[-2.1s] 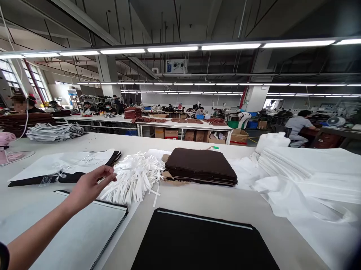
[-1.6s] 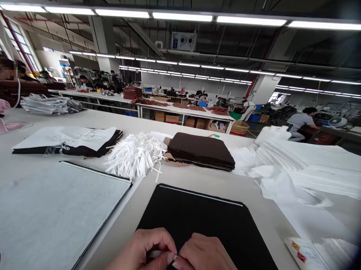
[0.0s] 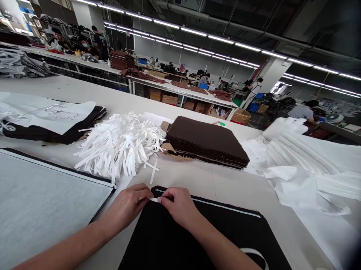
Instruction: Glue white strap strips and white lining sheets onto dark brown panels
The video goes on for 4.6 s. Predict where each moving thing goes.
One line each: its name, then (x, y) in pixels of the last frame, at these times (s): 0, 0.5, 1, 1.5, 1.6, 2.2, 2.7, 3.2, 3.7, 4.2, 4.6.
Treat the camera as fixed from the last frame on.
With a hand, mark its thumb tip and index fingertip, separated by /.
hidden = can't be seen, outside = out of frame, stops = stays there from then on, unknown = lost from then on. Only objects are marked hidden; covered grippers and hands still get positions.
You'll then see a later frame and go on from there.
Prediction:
white strap strip: (155, 200) (161, 191) (161, 190) (186, 196) (193, 198) (199, 200) (201, 201) (205, 202) stops
left hand: (149, 195)/(154, 198) (154, 219)/(161, 201) (157, 217)/(163, 195) (157, 217)/(162, 195) (156, 217)/(162, 195) (165, 213)/(167, 192) (172, 213)/(171, 192) (201, 232)/(208, 209) (198, 232)/(207, 209) (200, 228)/(207, 206) (215, 223)/(210, 204)
right hand: (159, 199)/(160, 204) (166, 189)/(165, 194) (166, 190)/(166, 194) (193, 195)/(193, 200) (202, 197)/(202, 203) (209, 200)/(208, 204) (208, 200)/(208, 203) (208, 199)/(208, 202) (246, 208)/(244, 210) stops

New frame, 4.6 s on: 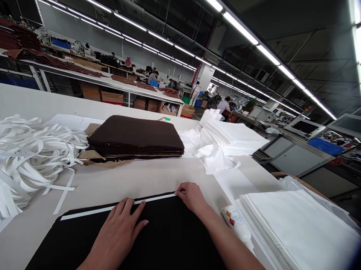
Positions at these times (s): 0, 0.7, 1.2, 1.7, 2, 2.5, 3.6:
left hand: (147, 219)/(146, 201) (171, 223)/(171, 201) (175, 211)/(174, 196) (175, 212)/(173, 196) (174, 214)/(173, 196) (172, 218)/(173, 199) (138, 229)/(138, 206)
right hand: (178, 192)/(177, 194) (190, 189)/(189, 190) (189, 190)/(188, 192) (197, 196)/(191, 189) (194, 199)/(189, 191) stops

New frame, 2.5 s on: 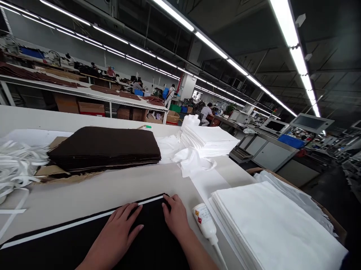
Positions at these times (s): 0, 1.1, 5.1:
white glue bottle: (205, 222) (205, 222) (38, 207)
left hand: (141, 226)/(143, 206) (98, 243)/(103, 218) unknown
right hand: (165, 203)/(164, 194) (165, 203)/(165, 194) (17, 205)/(61, 187)

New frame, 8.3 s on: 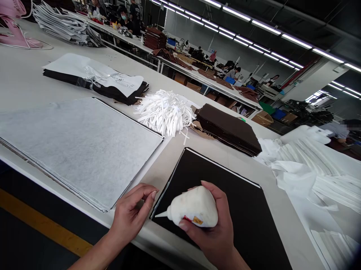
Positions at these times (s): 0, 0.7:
white glue bottle: (192, 208) (221, 243)
right hand: (183, 220)/(204, 185) (208, 252)/(230, 215)

